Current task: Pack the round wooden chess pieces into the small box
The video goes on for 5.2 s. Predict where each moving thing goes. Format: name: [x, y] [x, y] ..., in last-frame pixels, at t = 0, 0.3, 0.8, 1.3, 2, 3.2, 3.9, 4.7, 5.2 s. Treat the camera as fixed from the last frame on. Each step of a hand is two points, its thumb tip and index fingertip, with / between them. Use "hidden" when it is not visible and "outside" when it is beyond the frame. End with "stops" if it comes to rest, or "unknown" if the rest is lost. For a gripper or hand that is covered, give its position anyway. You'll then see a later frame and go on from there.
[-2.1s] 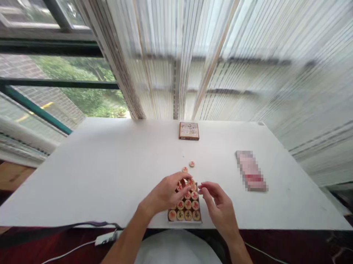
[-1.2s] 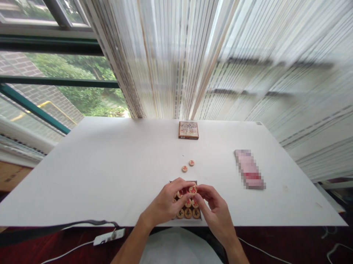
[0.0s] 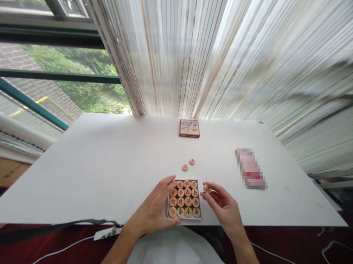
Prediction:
round wooden chess piece: [207, 188] [206, 188] [207, 186] [205, 189] [205, 190] [193, 203] [184, 204] stops
left hand: [175, 220]/[179, 183] [178, 214]/[181, 180] [174, 197]/[180, 178] [180, 197]/[184, 181] [182, 193]/[186, 180] [178, 191]/[182, 184] [178, 191]/[182, 185] [181, 200]/[186, 188] [177, 199]/[183, 190]
right hand: [206, 194]/[206, 184] [206, 193]/[206, 183] [209, 192]/[207, 183] [207, 193]/[206, 187] [208, 193]/[205, 188] [196, 202]/[192, 201] [186, 203]/[184, 202] [197, 195]/[194, 195] [192, 204]/[190, 207]

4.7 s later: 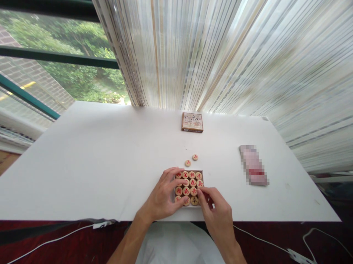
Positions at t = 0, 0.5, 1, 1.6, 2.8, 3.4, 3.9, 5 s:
round wooden chess piece: [195, 157] [195, 157] [195, 157] [196, 157] [195, 179] [195, 178] [197, 180] [207, 181]
left hand: [184, 196]/[189, 184] [180, 195]/[186, 186] [180, 196]/[186, 187] [182, 193]/[185, 182] [196, 183]/[197, 176] [196, 183]/[196, 175] [196, 184]/[198, 176] [172, 172]/[176, 168]
right hand: [200, 191]/[197, 190] [195, 200]/[192, 202] [196, 197]/[193, 198] [195, 159]/[192, 155] [201, 187]/[197, 176] [200, 187]/[196, 175] [199, 187]/[195, 176] [209, 186]/[208, 177]

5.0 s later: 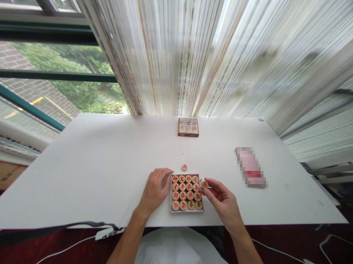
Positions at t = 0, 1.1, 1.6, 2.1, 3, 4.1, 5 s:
round wooden chess piece: [204, 184] [211, 190] [207, 191] [205, 196] [195, 202] [191, 205] [191, 205]
round wooden chess piece: [184, 167] [184, 167] [184, 167] [184, 167] [184, 167] [184, 167] [179, 160]
left hand: [170, 177]/[174, 173] [198, 199]/[201, 181] [179, 185]/[180, 174] [175, 183]/[177, 175] [175, 183]/[177, 176] [180, 170]/[182, 164] [181, 162]/[181, 159]
right hand: [206, 189]/[205, 180] [213, 189]/[212, 187] [208, 197]/[209, 189] [205, 199]/[206, 196] [198, 204]/[195, 203] [208, 195]/[208, 198] [215, 190]/[215, 191]

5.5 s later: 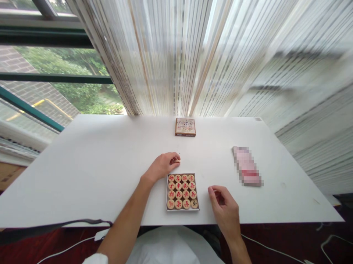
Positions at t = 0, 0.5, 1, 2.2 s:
round wooden chess piece: [177, 160] [200, 180] [199, 183] [203, 196]
left hand: [179, 164]/[180, 162] [199, 181]/[203, 178] [199, 188]/[202, 181] [177, 211]/[180, 178]
right hand: [211, 189]/[211, 190] [203, 188]/[203, 181] [201, 186]/[202, 182] [203, 198]/[205, 195]

